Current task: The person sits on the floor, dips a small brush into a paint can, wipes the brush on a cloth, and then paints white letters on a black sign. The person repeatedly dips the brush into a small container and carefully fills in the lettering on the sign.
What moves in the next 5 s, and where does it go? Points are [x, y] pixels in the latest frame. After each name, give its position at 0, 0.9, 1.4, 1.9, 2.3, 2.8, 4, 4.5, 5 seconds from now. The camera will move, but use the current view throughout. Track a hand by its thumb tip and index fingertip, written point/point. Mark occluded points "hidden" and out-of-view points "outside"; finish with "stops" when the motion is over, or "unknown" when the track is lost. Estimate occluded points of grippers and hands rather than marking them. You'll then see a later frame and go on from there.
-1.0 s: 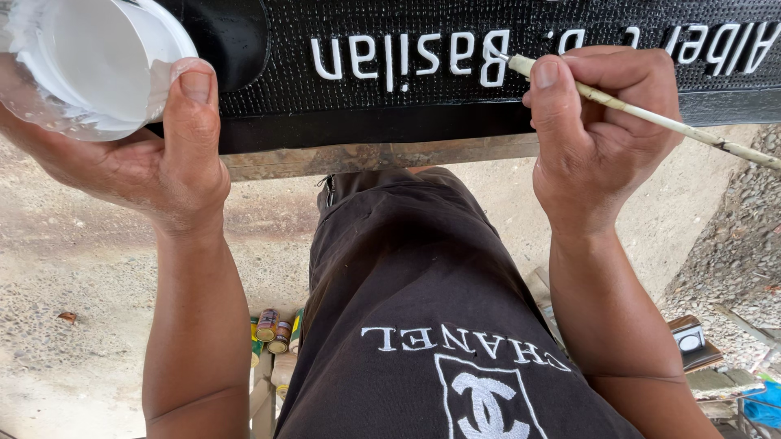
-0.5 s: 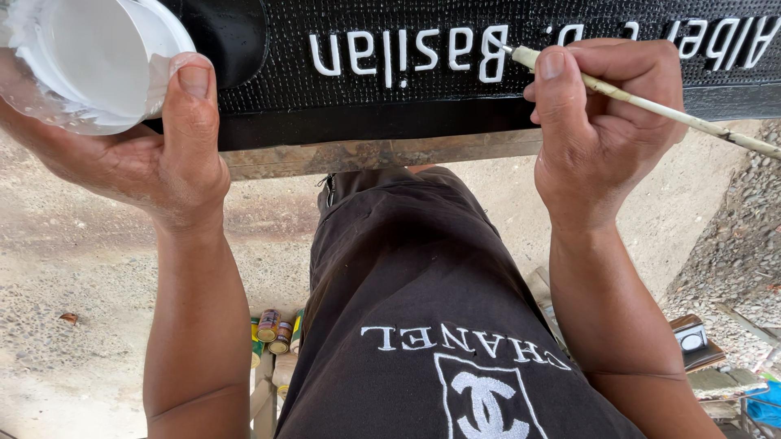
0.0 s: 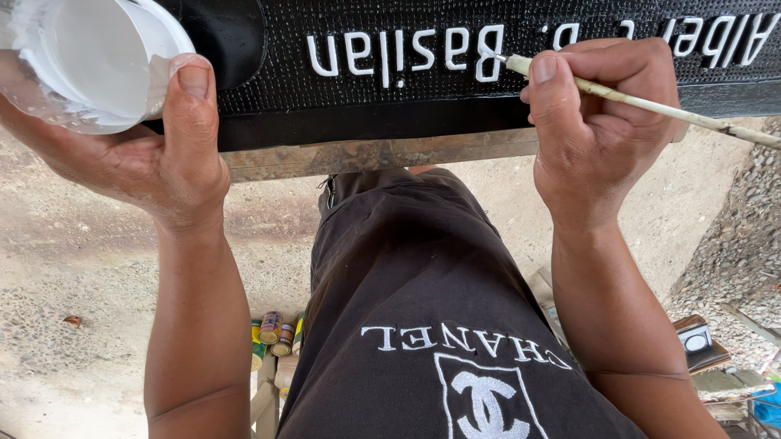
clear plastic cup of white paint: [93, 55] [236, 127] [469, 168] [463, 173] [450, 172] [213, 97] [68, 74] [67, 74] [61, 68]
thin cream-handled paintbrush: [642, 105] [696, 105] [605, 207] [617, 200] [635, 206] [637, 101] [604, 102] [603, 104] [609, 100]
left hand: [190, 96]/outside [313, 148]/[165, 107] [456, 184]/[464, 143] [458, 189]/[453, 148] [467, 193]/[435, 135] [289, 124]/[145, 82] [137, 95]/outside [137, 96]/outside [130, 87]/outside
right hand: [558, 50]/[573, 72] [660, 77]/[659, 87] [512, 190]/[540, 191] [548, 180]/[567, 175] [592, 184]/[604, 186] [577, 68]/[585, 78] [525, 57]/[546, 65] stops

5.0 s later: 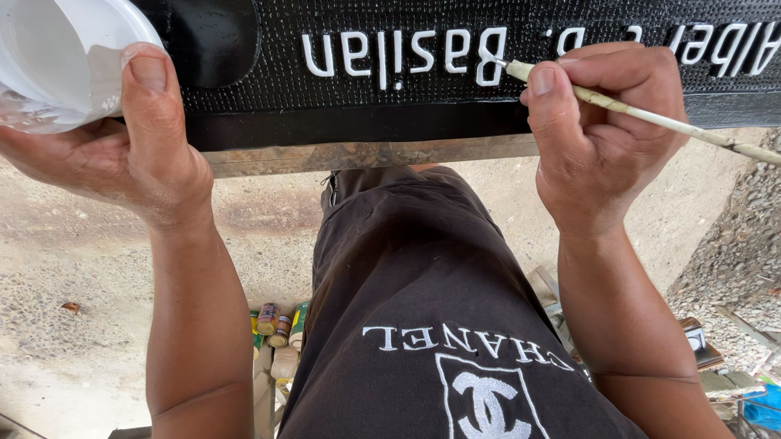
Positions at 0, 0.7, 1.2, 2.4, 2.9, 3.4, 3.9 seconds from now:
clear plastic cup of white paint: [71, 57] [64, 46] [52, 58] [537, 234] [495, 221] [70, 87] [90, 64]
thin cream-handled paintbrush: [642, 115] [653, 112] [668, 106] [718, 285] [750, 259] [667, 148] [660, 132]
left hand: [142, 79]/outside [143, 75]/outside [166, 82]/outside [510, 241]/[541, 224] [519, 234]/[487, 182] [164, 79]/outside [157, 68]/[15, 52]
right hand: [558, 63]/[580, 78] [565, 61]/[588, 77] [617, 59]/[627, 76] [603, 249]/[637, 246] [722, 243]/[714, 246] [584, 95]/[597, 104] [571, 72]/[588, 88]

